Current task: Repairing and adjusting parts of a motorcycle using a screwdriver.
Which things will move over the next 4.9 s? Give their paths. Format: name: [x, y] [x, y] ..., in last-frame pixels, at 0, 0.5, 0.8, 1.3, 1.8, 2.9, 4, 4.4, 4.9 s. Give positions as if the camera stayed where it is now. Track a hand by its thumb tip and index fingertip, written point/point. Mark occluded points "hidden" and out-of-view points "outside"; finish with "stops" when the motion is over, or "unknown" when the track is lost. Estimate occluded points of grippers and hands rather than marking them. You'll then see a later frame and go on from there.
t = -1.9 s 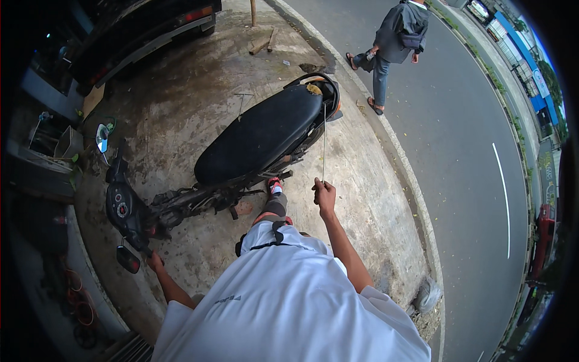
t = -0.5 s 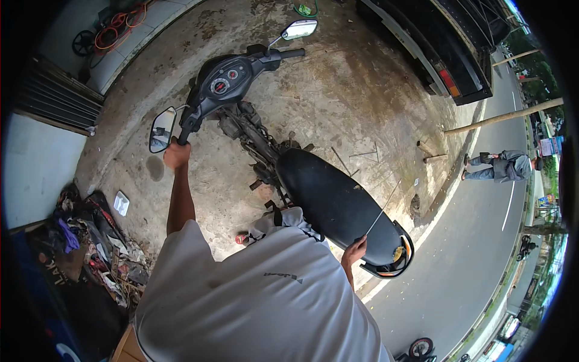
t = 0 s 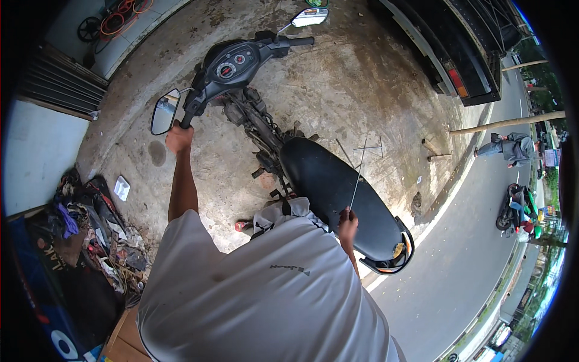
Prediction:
long screwdriver with red handle: [356, 186] [322, 207] [322, 199] [318, 198] [334, 210] [408, 246] [420, 238] [394, 219] [424, 236]
left hand: [185, 127]/[181, 127] [183, 127]/[178, 127] [179, 127]/[175, 128] [175, 118]/[167, 121] [174, 115]/[166, 118] [172, 116]/[168, 121] [174, 122]/[163, 125] stops
right hand: [346, 208]/[340, 217] [325, 233]/[330, 230] [325, 224]/[325, 224] [320, 221]/[322, 216] [337, 226]/[337, 221] [420, 243]/[414, 249] [433, 239]/[428, 237] [401, 216]/[395, 219] [435, 234]/[430, 234]

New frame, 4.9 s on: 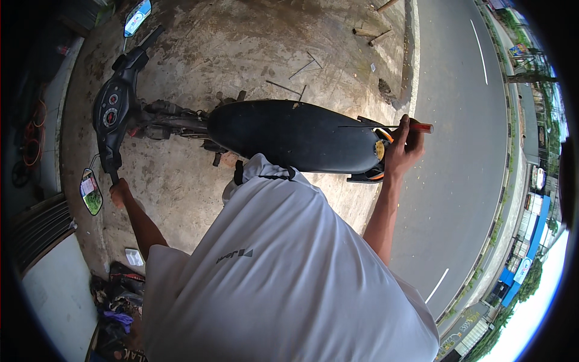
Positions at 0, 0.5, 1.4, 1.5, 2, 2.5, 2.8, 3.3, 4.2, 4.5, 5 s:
long screwdriver with red handle: [391, 128] [388, 128] [355, 145] [361, 142] [329, 143] [317, 160] [328, 165] [340, 163] [376, 171] [354, 161] [317, 161]
left hand: [120, 181]/[115, 190] [120, 180]/[116, 188] [125, 176]/[121, 181] [125, 175]/[121, 179] [129, 167]/[124, 171] [134, 166]/[121, 163] [134, 163]/[126, 163] stops
right hand: [402, 119]/[398, 121] [402, 122]/[396, 124] [357, 141]/[360, 145] [364, 137]/[368, 141] [330, 135]/[332, 140] [322, 160]/[323, 154] [340, 158]/[338, 158] [351, 155]/[348, 160] [389, 166]/[384, 168] [362, 155]/[360, 158] [322, 156]/[322, 160]

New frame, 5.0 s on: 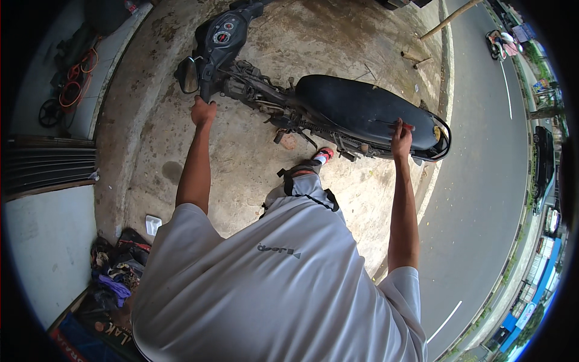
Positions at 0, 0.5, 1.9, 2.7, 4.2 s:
long screwdriver with red handle: [395, 125] [344, 153] [246, 122] [262, 102] [277, 94]
left hand: [212, 104]/[200, 100] [214, 108]/[200, 108] [246, 142]/[247, 133] [259, 137]/[258, 121] [262, 152]/[265, 139]
right hand: [401, 118]/[398, 126] [347, 156]/[347, 161] [244, 122]/[246, 119] [260, 100]/[264, 98] [294, 103]/[289, 95]

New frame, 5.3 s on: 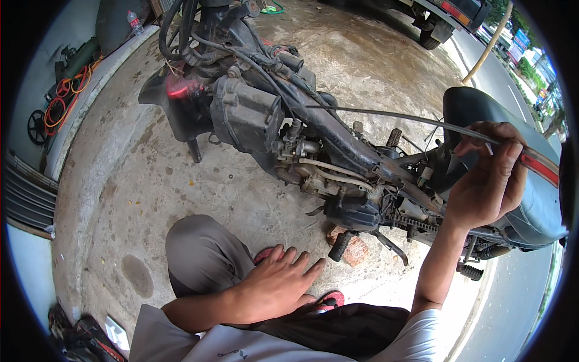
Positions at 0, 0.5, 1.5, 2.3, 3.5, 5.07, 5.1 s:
long screwdriver with red handle: [457, 129] [468, 149] [479, 140] [454, 183] [399, 179] [396, 189] [400, 189]
left hand: [312, 296]/[320, 260] [309, 300]/[320, 263] [308, 304]/[318, 266] [309, 302]/[318, 265] [300, 307]/[314, 266] stops
right hand: [516, 152]/[499, 124] [495, 120]/[483, 109] [469, 108]/[475, 115] [477, 137]/[474, 134] [393, 183]/[406, 169] [391, 147]/[406, 162] [394, 141]/[409, 158]

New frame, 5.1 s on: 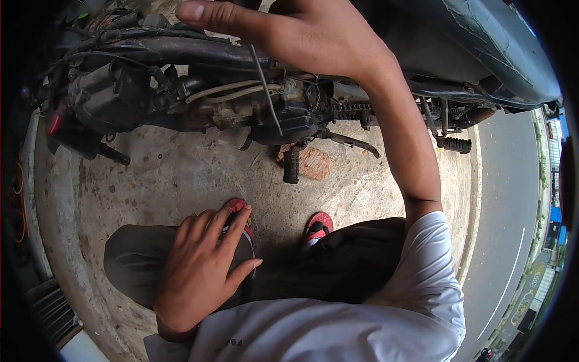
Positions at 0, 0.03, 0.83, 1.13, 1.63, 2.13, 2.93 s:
long screwdriver with red handle: [256, 62] [263, 58] [271, 87] [313, 153] outside outside hidden
left hand: [256, 261]/[242, 207] [256, 261]/[242, 206] [291, 239]/[281, 203] [297, 287]/[287, 257] outside/[269, 347] [511, 172]/[487, 149] [542, 134]/[534, 126]
right hand: [194, 14]/[256, 21] [195, 5]/[259, 15] [228, 69]/[232, 55] [287, 140]/[290, 129] outside/[365, 361] [452, 341]/[447, 342] [496, 215]/[486, 214]

